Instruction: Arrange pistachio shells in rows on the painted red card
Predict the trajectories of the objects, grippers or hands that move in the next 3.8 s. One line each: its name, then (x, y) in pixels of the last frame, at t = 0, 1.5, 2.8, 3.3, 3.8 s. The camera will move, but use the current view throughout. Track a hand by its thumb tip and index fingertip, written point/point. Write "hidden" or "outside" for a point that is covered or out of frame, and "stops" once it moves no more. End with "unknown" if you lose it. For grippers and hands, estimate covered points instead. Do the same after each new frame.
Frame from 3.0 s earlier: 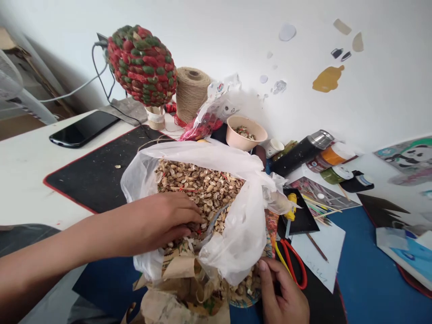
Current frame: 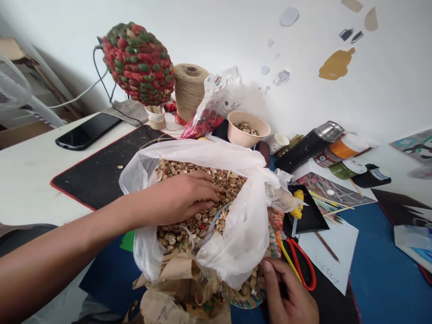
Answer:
left hand: (210, 201)/(216, 206) (218, 200)/(212, 197) (200, 178)/(208, 175) (213, 197)/(212, 200) (208, 189)/(207, 195)

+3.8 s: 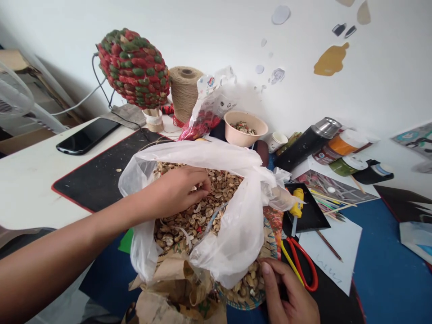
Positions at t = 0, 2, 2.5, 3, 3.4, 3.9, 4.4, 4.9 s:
thin pale plastic strip: (184, 233) (184, 233) (184, 233) (184, 233) (184, 233) (186, 234) (188, 235) (190, 180)

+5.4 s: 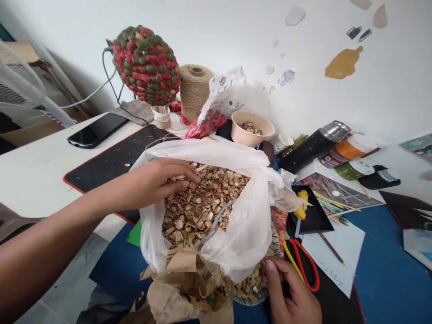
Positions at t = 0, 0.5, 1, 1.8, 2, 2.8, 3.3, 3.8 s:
left hand: (190, 184)/(196, 186) (190, 229)/(201, 237) (191, 188)/(199, 185) (216, 198)/(219, 205) (217, 195)/(215, 203) (234, 214)/(245, 221) (205, 218)/(211, 232) (199, 185)/(211, 174)

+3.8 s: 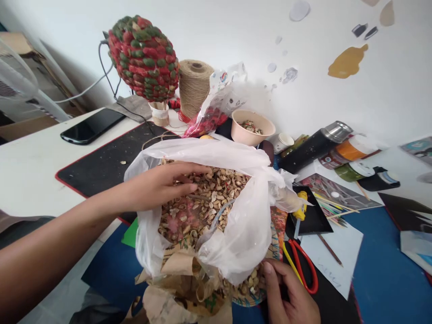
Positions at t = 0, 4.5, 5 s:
left hand: (198, 185)/(210, 173) (210, 180)/(220, 177) (218, 167)/(224, 170)

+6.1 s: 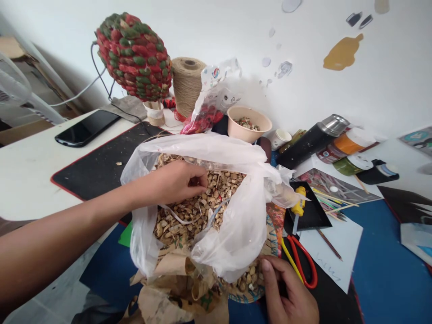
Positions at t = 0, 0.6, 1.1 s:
pistachio shell: hidden (204, 184) (265, 267)
left hand: (202, 189)/(201, 192) (205, 189)/(212, 184) (269, 257)/(271, 264)

